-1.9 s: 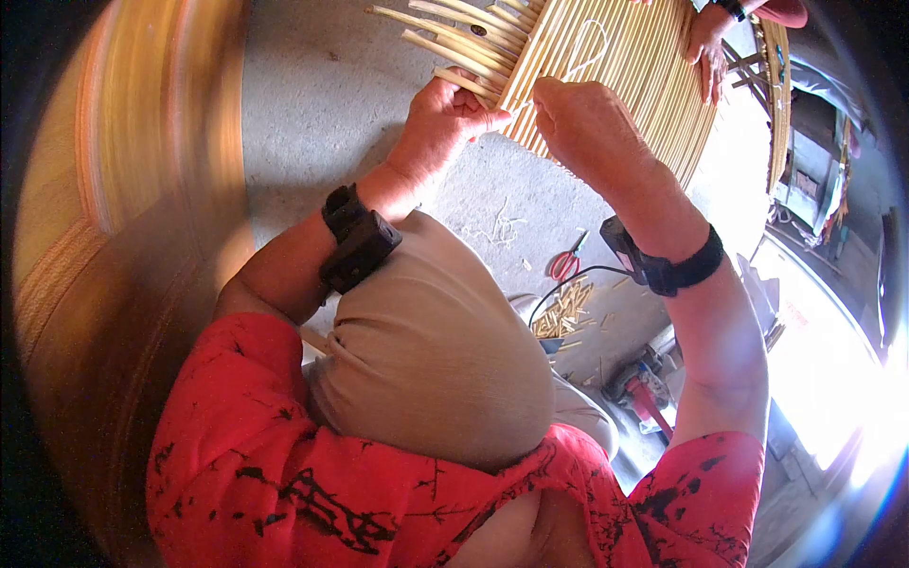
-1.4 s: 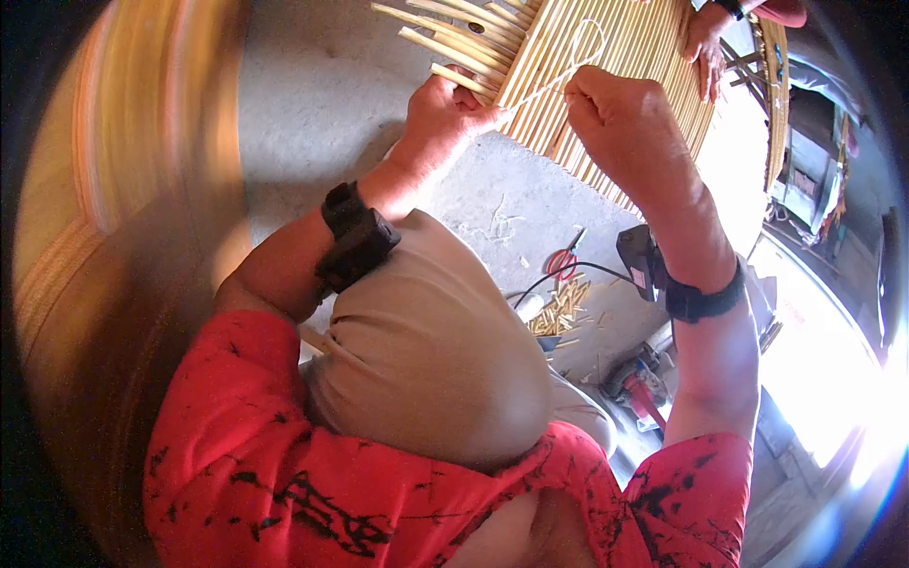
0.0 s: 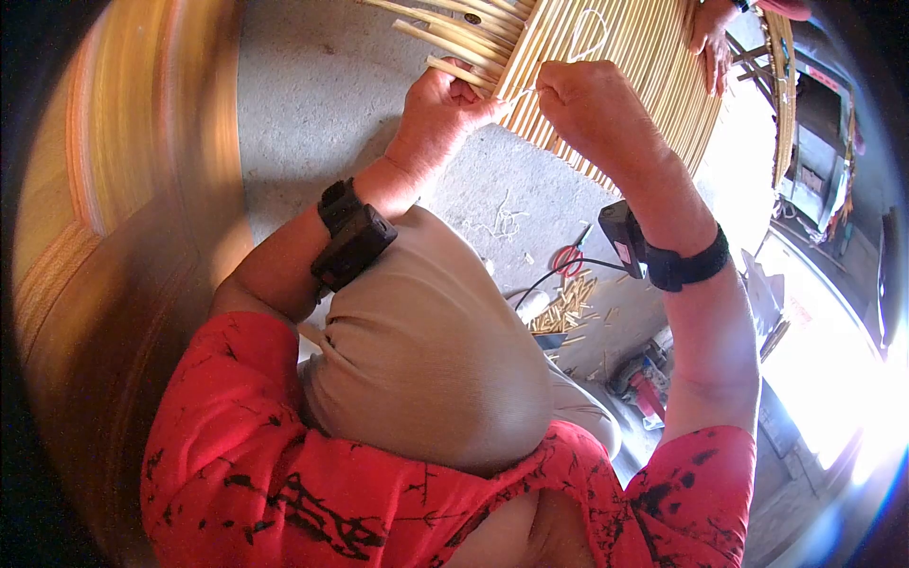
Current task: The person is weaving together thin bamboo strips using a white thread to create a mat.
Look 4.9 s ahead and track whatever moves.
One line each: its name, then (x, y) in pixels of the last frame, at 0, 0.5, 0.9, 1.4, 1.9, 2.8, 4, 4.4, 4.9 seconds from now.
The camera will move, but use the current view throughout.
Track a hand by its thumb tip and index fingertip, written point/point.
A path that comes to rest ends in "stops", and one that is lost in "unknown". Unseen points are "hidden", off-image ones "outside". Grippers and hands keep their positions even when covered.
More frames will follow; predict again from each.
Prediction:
right hand: (546, 87)/(556, 91) (536, 83)/(546, 88) (540, 91)/(538, 90) (541, 78)/(555, 84) (533, 76)/(542, 78) (535, 76)/(541, 76) (553, 88)/(550, 86) (538, 84)/(548, 82) (531, 79)/(541, 80)

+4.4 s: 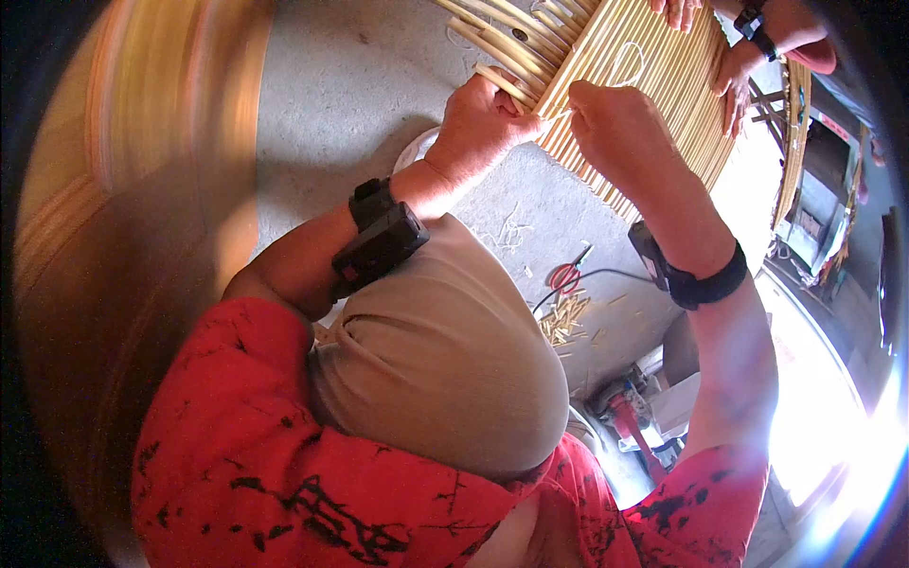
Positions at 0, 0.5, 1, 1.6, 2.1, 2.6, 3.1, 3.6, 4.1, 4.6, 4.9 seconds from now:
right hand: (575, 108)/(585, 108) (569, 102)/(578, 104) (578, 113)/(573, 106) (565, 111)/(564, 103) (566, 105)/(564, 87) (556, 112)/(556, 95) (563, 104)/(556, 85) (548, 120)/(550, 104) (555, 111)/(555, 95) (552, 103)/(556, 91) (617, 92)/(620, 72)

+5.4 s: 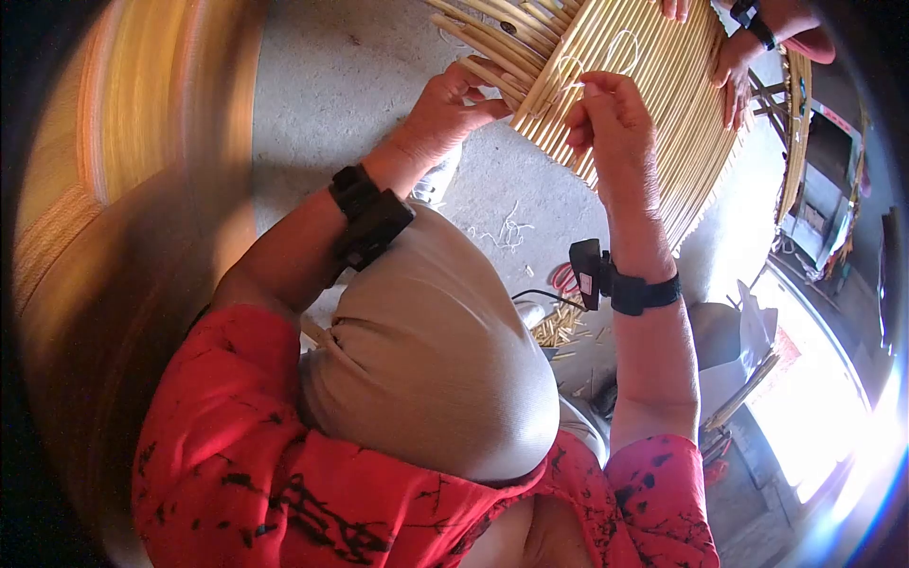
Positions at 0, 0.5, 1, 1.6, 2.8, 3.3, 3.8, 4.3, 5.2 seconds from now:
white thread with needle: (585, 77) (586, 75) (585, 75) (599, 72) (591, 85) (541, 113) (522, 109) (499, 142) (507, 198)
left hand: (509, 111)/(510, 79) (521, 95)/(524, 72) (521, 92)/(524, 74) (511, 100)/(518, 79) (504, 89)/(511, 76) (329, 81)/(326, 85) (449, 171)/(445, 176) (526, 129)/(514, 123) (536, 114)/(534, 95)
right hand: (595, 86)/(586, 81) (571, 88)/(559, 83) (558, 88)/(550, 90) (548, 83)/(551, 84) (583, 93)/(586, 83) (484, 203)/(486, 184) (459, 188)/(461, 168) (512, 202)/(508, 206) (536, 275)/(539, 275)

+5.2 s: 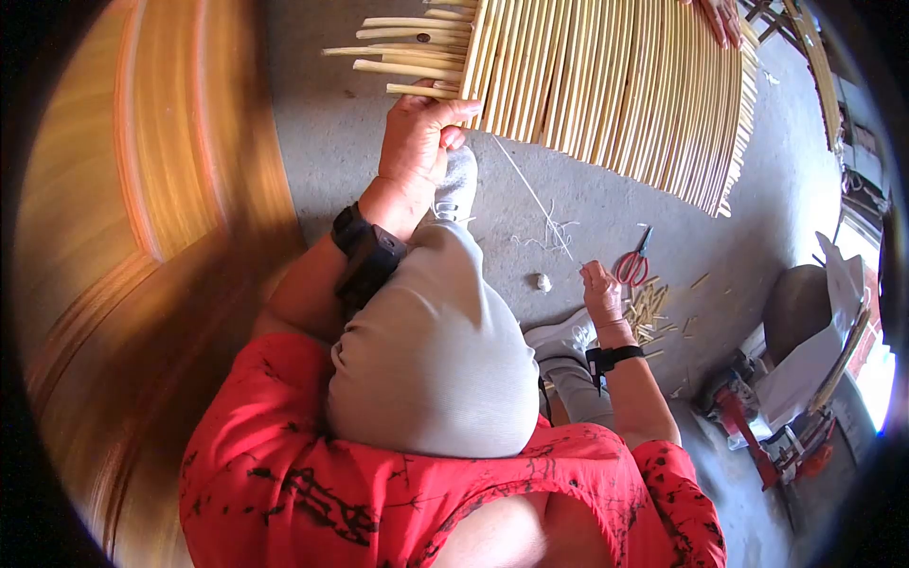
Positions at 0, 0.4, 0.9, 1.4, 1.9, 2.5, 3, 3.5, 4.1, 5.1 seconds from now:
white thread with needle: (537, 199) (531, 193) (474, 138) (465, 134) (454, 129) (455, 126) (452, 125) (448, 126) (494, 182) (525, 217)
left hand: (474, 105)/(468, 88) (441, 84)/(444, 94) (437, 71)/(435, 78) (451, 71)/(445, 70) (457, 71)/(450, 70) (458, 73)/(453, 74) (450, 66)/(445, 74) (413, 53)/(427, 59) (379, 96)/(371, 110) (427, 115)/(425, 92)
right hand: (584, 271)/(587, 271) (592, 241)/(589, 245) (456, 132)/(448, 142) (462, 132)/(451, 141) (460, 118)/(449, 123) (462, 115)/(455, 119) (461, 113)/(453, 117) (456, 119)/(444, 126) (507, 228)/(501, 233) (527, 269)/(520, 271)

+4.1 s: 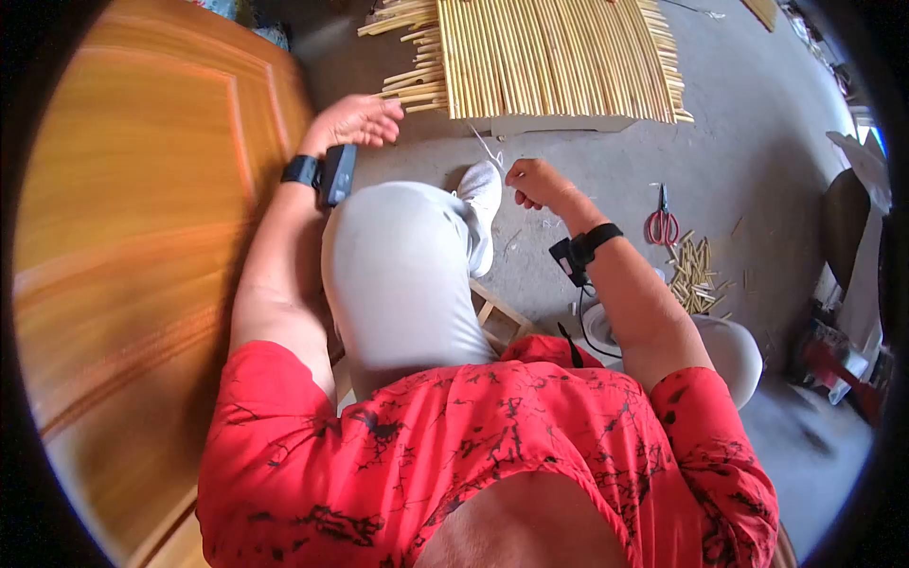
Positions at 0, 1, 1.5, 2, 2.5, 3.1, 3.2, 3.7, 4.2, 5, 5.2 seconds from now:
white thread with needle: (489, 151) (499, 149) (447, 133) (412, 135) (433, 167) (426, 139) (434, 131) (383, 131) (450, 40) (531, 79) (531, 76)
left hand: (396, 101)/(398, 117) (428, 112)/(420, 97) (461, 165)/(456, 155) (457, 173)/(456, 170) (440, 121)/(446, 122) (418, 115)/(427, 108) (416, 114)/(425, 107) (388, 108)/(401, 109) (423, 59)/(428, 52) (460, 98)/(452, 88) (460, 97)/(453, 90)
right hand: (508, 179)/(507, 187) (514, 182)/(513, 189) (489, 77)/(481, 84) (452, 120)/(449, 130) (443, 180)/(446, 188) (456, 106)/(455, 112) (449, 91)/(446, 96) (364, 82)/(362, 89) outside (680, 28)/(674, 30) (680, 25)/(674, 27)

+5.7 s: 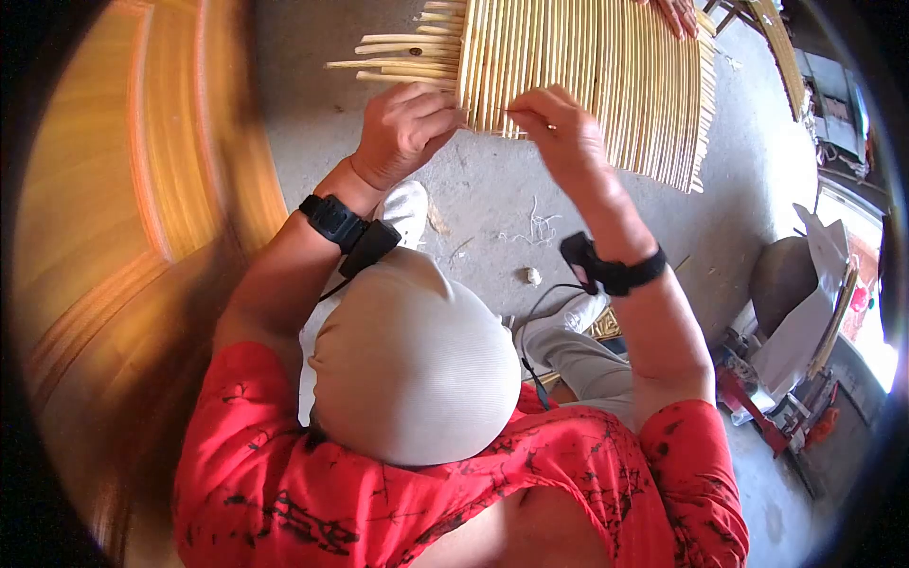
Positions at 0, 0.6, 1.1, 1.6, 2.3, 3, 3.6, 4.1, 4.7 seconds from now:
white thread with needle: (490, 109) (545, 128) (549, 130) (503, 135) (531, 145) (507, 135) (457, 106) (533, 16) (476, 21)
left hand: (451, 122)/(459, 116) (457, 125)/(470, 112) (447, 134)/(448, 133) (461, 103)/(462, 103) (457, 112)/(460, 103) (459, 123)/(461, 101) (464, 125)/(461, 115) (459, 136)/(454, 129) (467, 77)/(444, 69)
right hand: (515, 115)/(515, 107) (501, 118)/(504, 118) (502, 109)/(503, 107) (493, 91)/(493, 88) (484, 91)/(485, 79) (467, 101)/(454, 98) outside unknown

